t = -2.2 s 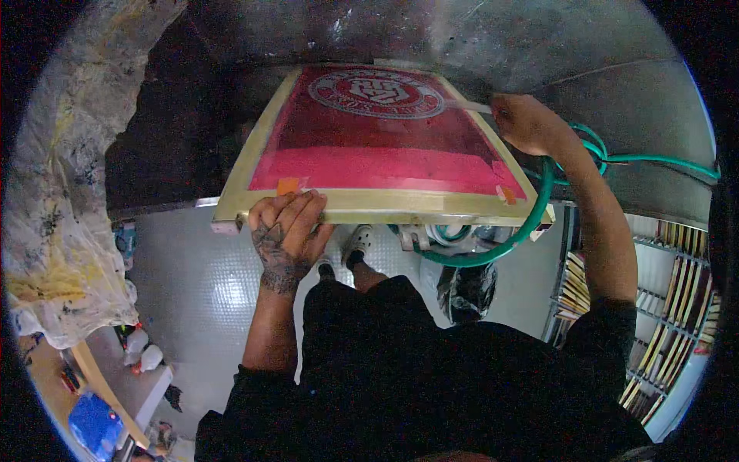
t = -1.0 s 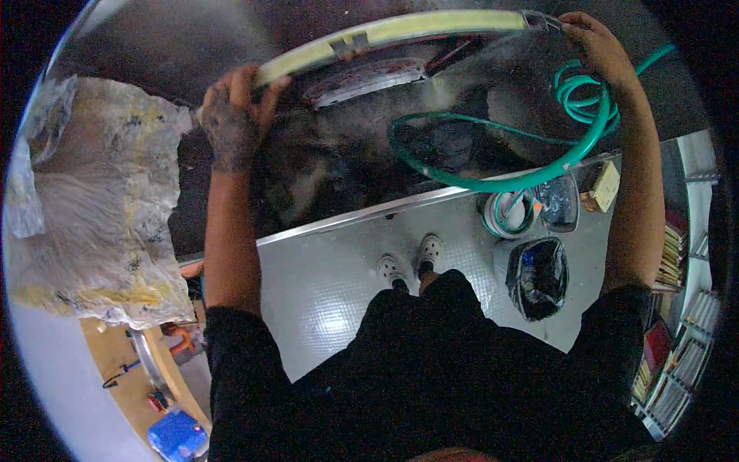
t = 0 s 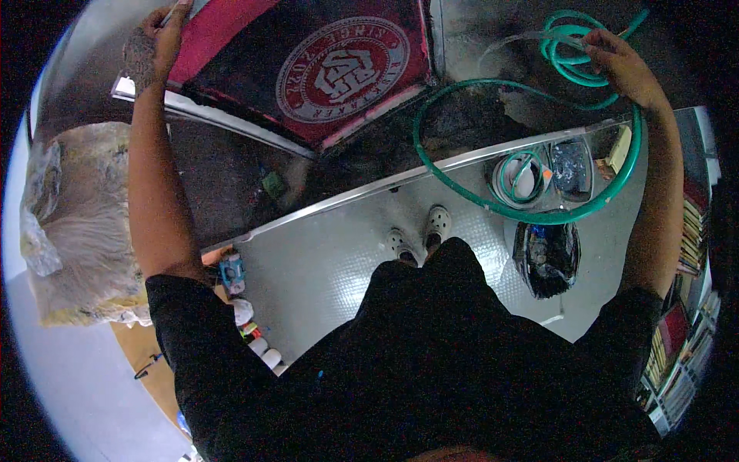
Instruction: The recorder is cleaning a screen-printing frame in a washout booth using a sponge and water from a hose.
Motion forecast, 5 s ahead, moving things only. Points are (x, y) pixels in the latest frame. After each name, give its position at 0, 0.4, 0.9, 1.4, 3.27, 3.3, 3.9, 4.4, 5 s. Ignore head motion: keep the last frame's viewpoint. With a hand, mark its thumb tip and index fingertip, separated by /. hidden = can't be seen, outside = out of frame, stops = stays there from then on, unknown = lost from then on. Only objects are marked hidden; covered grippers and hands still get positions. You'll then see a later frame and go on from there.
red screen-printing frame: (306, 58) (313, 49) (309, 39) (316, 25) (302, 13) stops
green water hose: (520, 216) (488, 224) (427, 206) (328, 147) (363, 177) (365, 173) (302, 160) (300, 161) (334, 147)
dark green scrubbing sponge: hidden hidden hidden hidden (364, 109) (366, 100) (323, 120) (313, 115) (341, 110)
left hand: (175, 8)/(182, 16) (196, 9)/(186, 15) outside outside (377, 149)/(377, 158) (378, 145)/(380, 153) (296, 130)/(313, 132) (285, 104)/(307, 101) (337, 149)/(331, 148)
right hand: (590, 48)/(583, 40) (524, 48)/(520, 43) (439, 36)/(441, 25) outside (374, 109)/(373, 108) (370, 102)/(371, 100) (305, 101)/(312, 108) (292, 119)/(308, 111) (340, 106)/(338, 104)

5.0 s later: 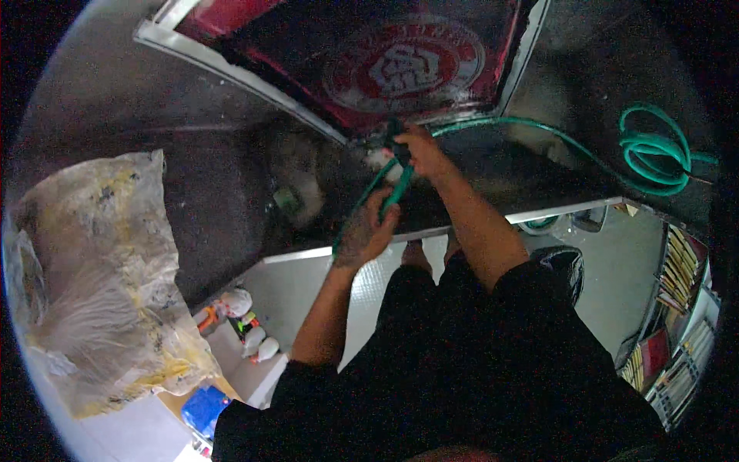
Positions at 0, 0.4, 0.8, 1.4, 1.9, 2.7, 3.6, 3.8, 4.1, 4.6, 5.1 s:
green water hose: (393, 196) (409, 153) (326, 185) (322, 149) (334, 146) (319, 158) (324, 150) (323, 152) (328, 147) (345, 140) (362, 134)
dark green scrubbing sponge: (395, 136) (422, 137) outside outside outside outside outside outside outside outside outside
left hand: (399, 205)/(387, 193) (410, 168)/(399, 154) (256, 14)/(234, 18) outside outside outside outside outside outside outside unknown
right hand: (396, 132)/(391, 126) (425, 112)/(417, 110) outside (414, 10)/outside outside outside outside outside outside outside outside

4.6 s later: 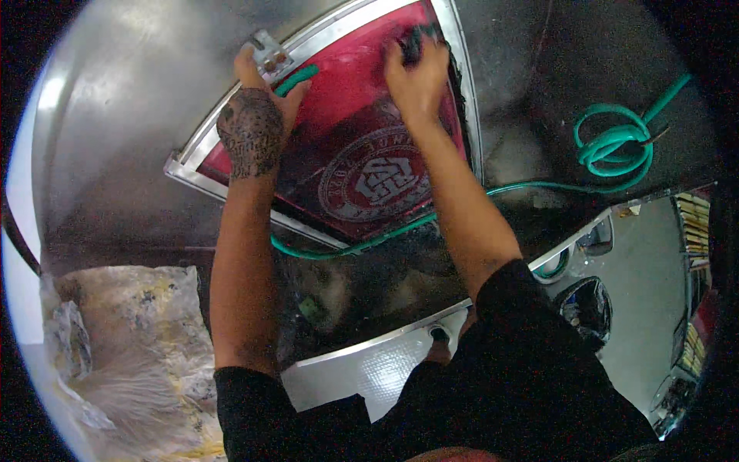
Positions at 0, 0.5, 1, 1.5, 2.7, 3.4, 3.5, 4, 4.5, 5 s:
green water hose: (341, 253) (353, 245) (353, 241) (346, 241) (355, 244) (354, 237) (353, 236) (358, 236) (364, 221) (387, 205)
dark green scrubbing sponge: (413, 45) (420, 55) (409, 28) (392, 67) (412, 53) (426, 54) (430, 63) (403, 74) (441, 106) (427, 62)
left hand: (305, 85)/(255, 64) (361, 42)/(328, 10) (372, 44)/(333, 16) (373, 40)/(329, 10) (381, 31)/(329, 8) (377, 40)/(328, 11) (375, 41)/(326, 11) (370, 44)/(323, 13) (372, 27)/(326, 4) (369, 34)/(324, 3)
right hand: (398, 51)/(418, 38) (417, 68)/(423, 56) (398, 50)/(406, 38) (393, 81)/(396, 71) (407, 64)/(416, 56) (420, 69)/(429, 57) (424, 78)/(432, 67) (412, 87)/(412, 70) (443, 114)/(438, 94) (436, 79)/(430, 59)

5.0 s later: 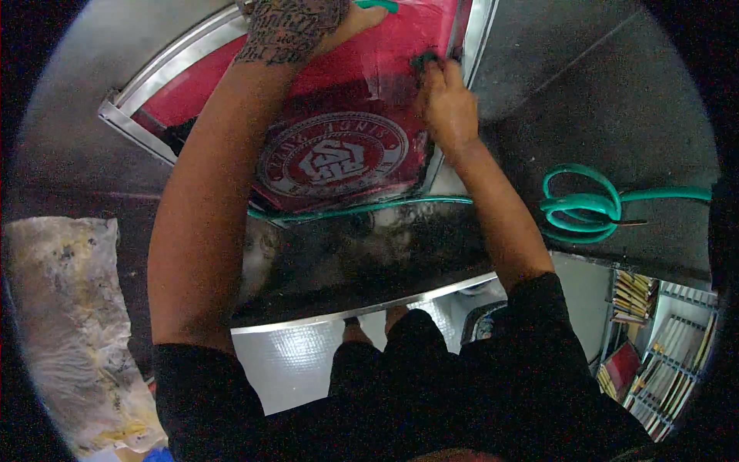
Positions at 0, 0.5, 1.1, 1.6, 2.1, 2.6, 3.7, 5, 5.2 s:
green water hose: (329, 213) (331, 213) (264, 246) (260, 242) (272, 245) (313, 232) (303, 223) (285, 231) (244, 257)
dark green scrubbing sponge: (426, 64) (448, 37) (415, 95) (417, 107) (424, 53) (422, 80) (408, 57) (364, 77) (395, 40)
left hand: (383, 14)/outside (392, 7)/outside (255, 67)/(195, 16) (244, 77)/(186, 36) (245, 82)/(187, 28) (362, 32)/outside (362, 32)/outside (261, 57)/outside (164, 113)/(135, 77)
right hand: (428, 84)/(431, 62) (443, 59)/(448, 39) (419, 105)/(419, 85) (422, 118)/(421, 102) (419, 68)/(430, 54) (412, 88)/(425, 69) (413, 63)/(423, 55) (360, 99)/(359, 76) (397, 55)/(398, 45)

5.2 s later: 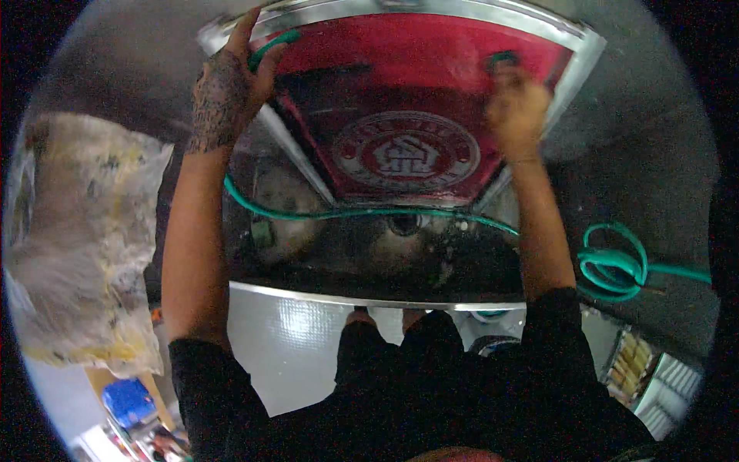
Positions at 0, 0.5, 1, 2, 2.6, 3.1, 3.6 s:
green water hose: (312, 216) (283, 213) (274, 220) (259, 234) (291, 250) (295, 251) (296, 241)
dark green scrubbing sponge: (501, 64) (307, 86) (353, 52) (403, 75) (377, 49) (404, 58) (305, 81)
right hand: (500, 78)/(501, 69) (328, 102)/(314, 80) (357, 75)/(350, 53) (402, 99)/(407, 79) (393, 72)/(379, 54) (422, 79)/(407, 59) (321, 92)/(315, 75)

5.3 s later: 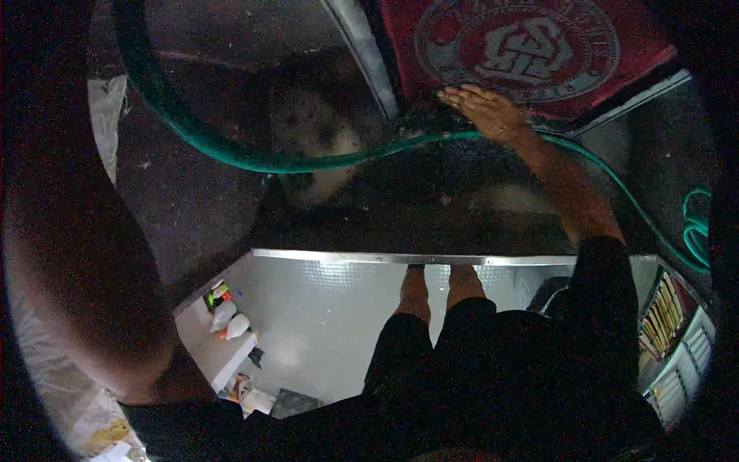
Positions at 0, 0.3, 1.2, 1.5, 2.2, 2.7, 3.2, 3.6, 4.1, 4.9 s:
green water hose: hidden (307, 164) (415, 96) (412, 100) (380, 112) (391, 113) (376, 103) (351, 138) (312, 186) (325, 198)
dark green scrubbing sponge: (453, 102) outside (602, 20) (563, 94) (482, 95) (476, 108) (506, 98) (483, 89) (440, 103) (405, 106)
right hand: (464, 98)/(440, 83) outside (591, 16)/(616, 44) (558, 82)/(569, 101) (485, 93)/(502, 102) (495, 115)/(491, 96) (499, 89)/(520, 100) (476, 90)/(508, 95) (428, 99)/(436, 98) (406, 106)/(414, 109)

